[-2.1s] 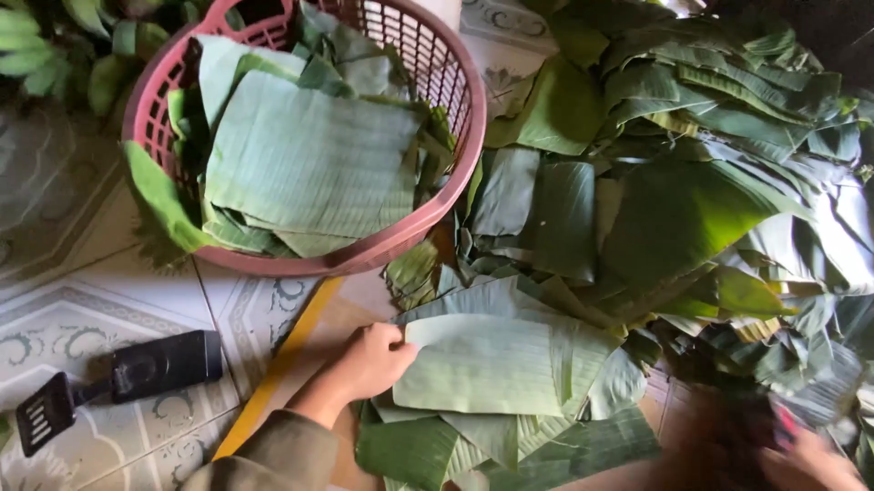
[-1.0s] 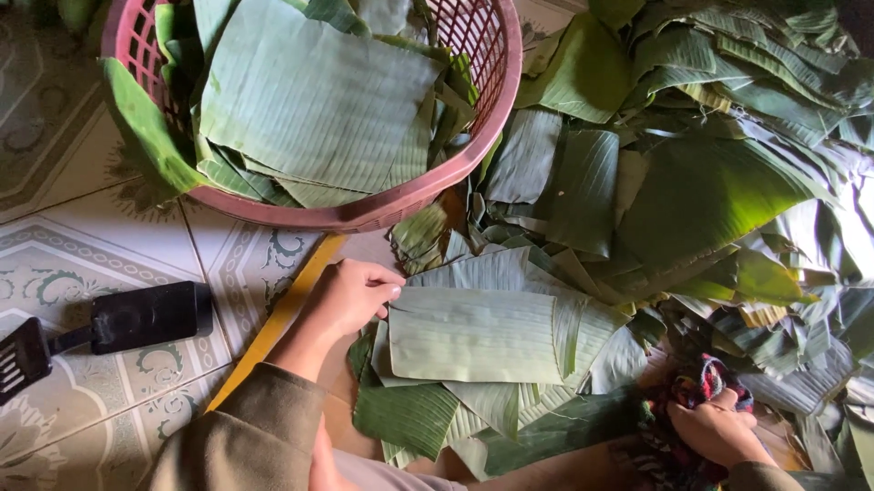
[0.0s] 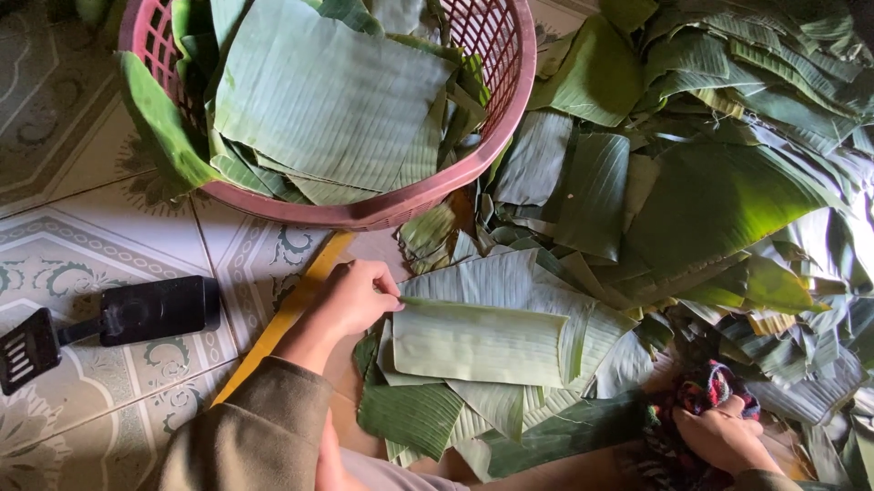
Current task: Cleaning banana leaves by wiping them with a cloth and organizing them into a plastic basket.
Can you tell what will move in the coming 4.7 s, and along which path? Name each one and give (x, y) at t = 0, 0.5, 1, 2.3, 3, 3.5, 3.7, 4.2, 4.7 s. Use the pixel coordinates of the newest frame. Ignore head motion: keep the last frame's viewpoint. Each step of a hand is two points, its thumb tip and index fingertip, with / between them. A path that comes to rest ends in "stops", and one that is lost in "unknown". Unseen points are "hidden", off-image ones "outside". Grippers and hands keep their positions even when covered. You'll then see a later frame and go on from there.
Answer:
rectangular banana leaf piece: (478, 342) (485, 343) (461, 363) (487, 339) (487, 343) (482, 339) stops
red and dark plaid cloth: (696, 415) (697, 413) (513, 355) (670, 411) (676, 407) stops
left hand: (394, 305)/(392, 304) (391, 308)/(395, 313) (410, 363)/(406, 365) (405, 368)/(412, 363) (416, 319)/(418, 307) (417, 303)/(412, 301) (412, 312)/(408, 298) (416, 305)/(410, 307) (410, 302)/(404, 310)
right hand: (673, 408)/(736, 414) (672, 401)/(716, 395) (547, 378)/(530, 364) (647, 417)/(689, 371) (647, 410)/(696, 369) (646, 406)/(694, 367) stops

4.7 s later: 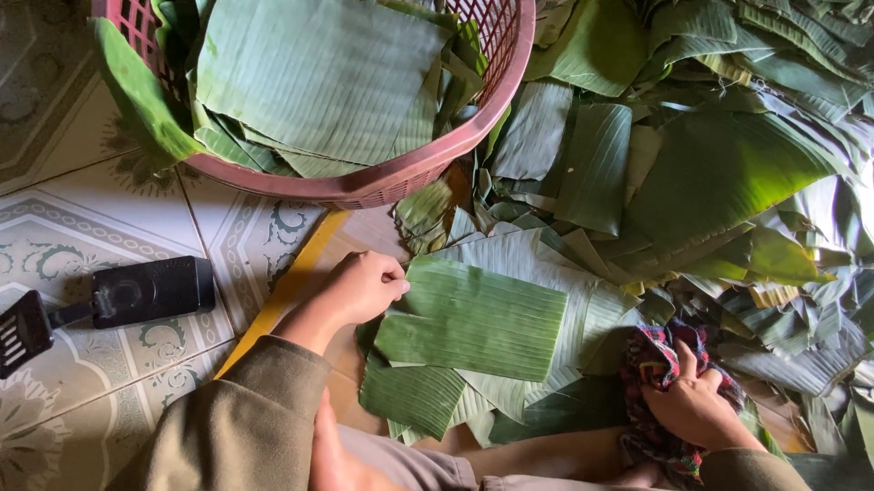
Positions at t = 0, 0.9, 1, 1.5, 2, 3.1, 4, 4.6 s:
rectangular banana leaf piece: (477, 319) (479, 326) (477, 324) (478, 323) (481, 326) (487, 325) (494, 326) (500, 325)
left hand: (402, 285)/(397, 294) (402, 298)/(392, 302) (399, 295)/(393, 303) (397, 295)/(396, 301) (396, 308)/(396, 305) (402, 300)/(405, 296) (413, 300)/(421, 297) (427, 304)/(429, 295)
right hand: (641, 388)/(684, 345) (644, 384)/(691, 341) (643, 385)/(691, 342) (644, 384)/(687, 339) (647, 383)/(692, 342) (642, 381)/(688, 340) (644, 387)/(676, 342) (645, 387)/(653, 345)

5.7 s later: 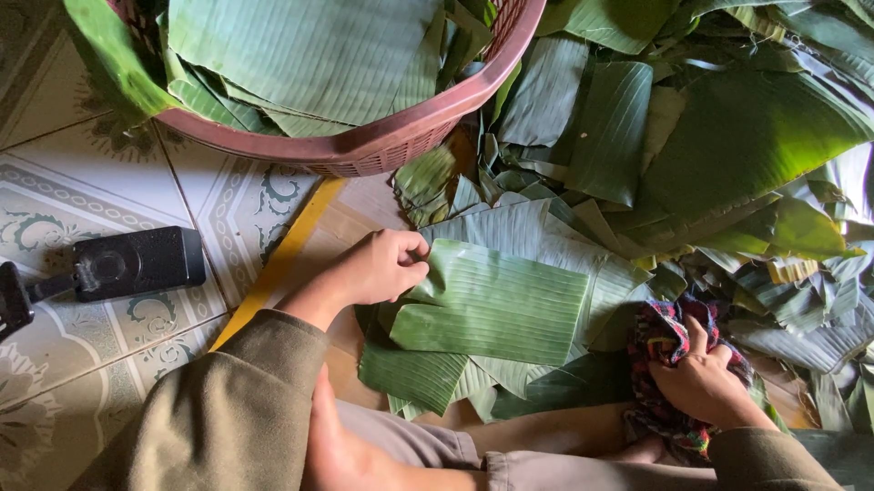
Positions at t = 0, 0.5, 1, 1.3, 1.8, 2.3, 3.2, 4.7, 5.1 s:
left hand: (421, 270)/(423, 271) (422, 265)/(420, 261) (412, 263)/(412, 262) (412, 267)/(408, 268) (411, 272)/(406, 272) (417, 262)/(411, 262) (412, 261)/(413, 256) (405, 255)/(409, 247) (406, 248)/(411, 246)

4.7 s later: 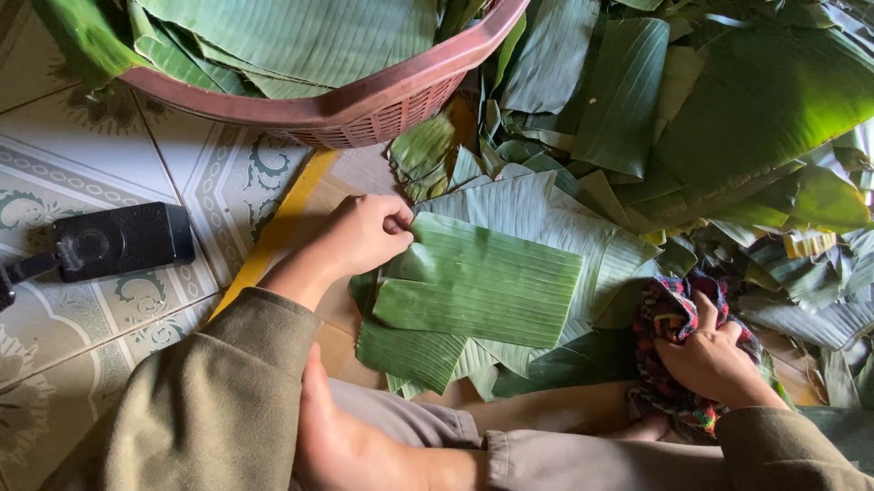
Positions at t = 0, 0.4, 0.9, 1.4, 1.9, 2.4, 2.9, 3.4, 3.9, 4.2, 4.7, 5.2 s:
left hand: (404, 237)/(409, 228) (405, 230)/(411, 227) (405, 229)/(412, 221) (401, 229)/(408, 223) (403, 231)/(410, 221) (405, 221)/(409, 218) (405, 228)/(415, 224) (409, 232)/(412, 238) (399, 236)/(395, 245) (399, 242)/(393, 250) (391, 246)/(392, 246) (367, 224)/(361, 223)

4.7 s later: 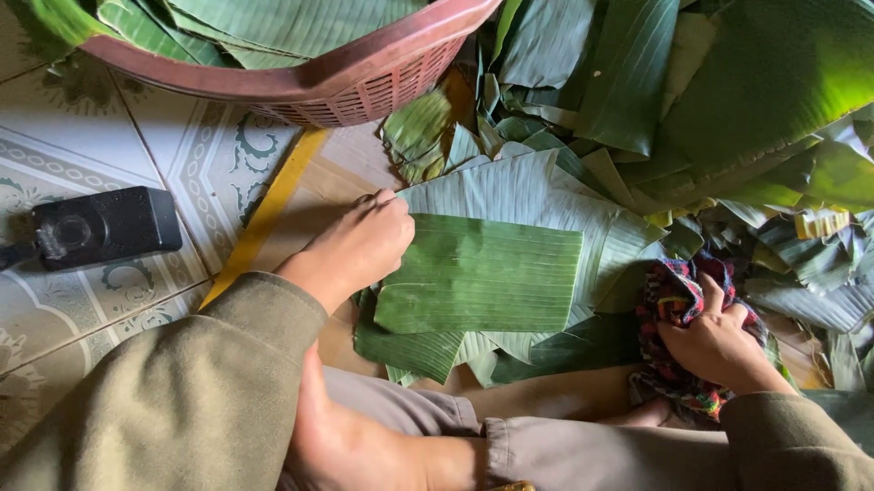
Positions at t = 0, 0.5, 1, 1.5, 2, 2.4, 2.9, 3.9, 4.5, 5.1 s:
left hand: (387, 238)/(389, 237) (362, 215)/(354, 214) (370, 224)/(377, 218) (394, 214)/(364, 240) (386, 224)/(385, 225) (378, 218)/(387, 198) (383, 219)/(381, 215) (384, 228)/(376, 232) (389, 227)/(381, 231) (380, 207)/(362, 239)

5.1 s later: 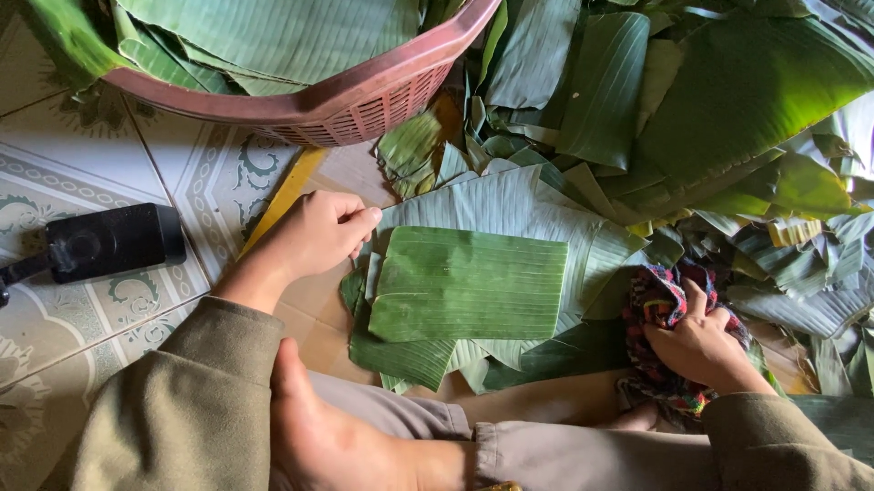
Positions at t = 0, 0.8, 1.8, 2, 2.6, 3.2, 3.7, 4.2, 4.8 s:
left hand: (371, 218)/(354, 249) (370, 212)/(359, 238) (376, 213)/(367, 230) (377, 222)/(376, 224) (373, 214)/(366, 218) (375, 209)/(366, 215) (375, 209)/(364, 226) stops
right hand: (647, 325)/(693, 278) (648, 323)/(695, 276) (643, 317)/(691, 280) (642, 317)/(662, 277) (645, 317)/(690, 277) (642, 314)/(662, 274) (646, 314)/(695, 275) stops

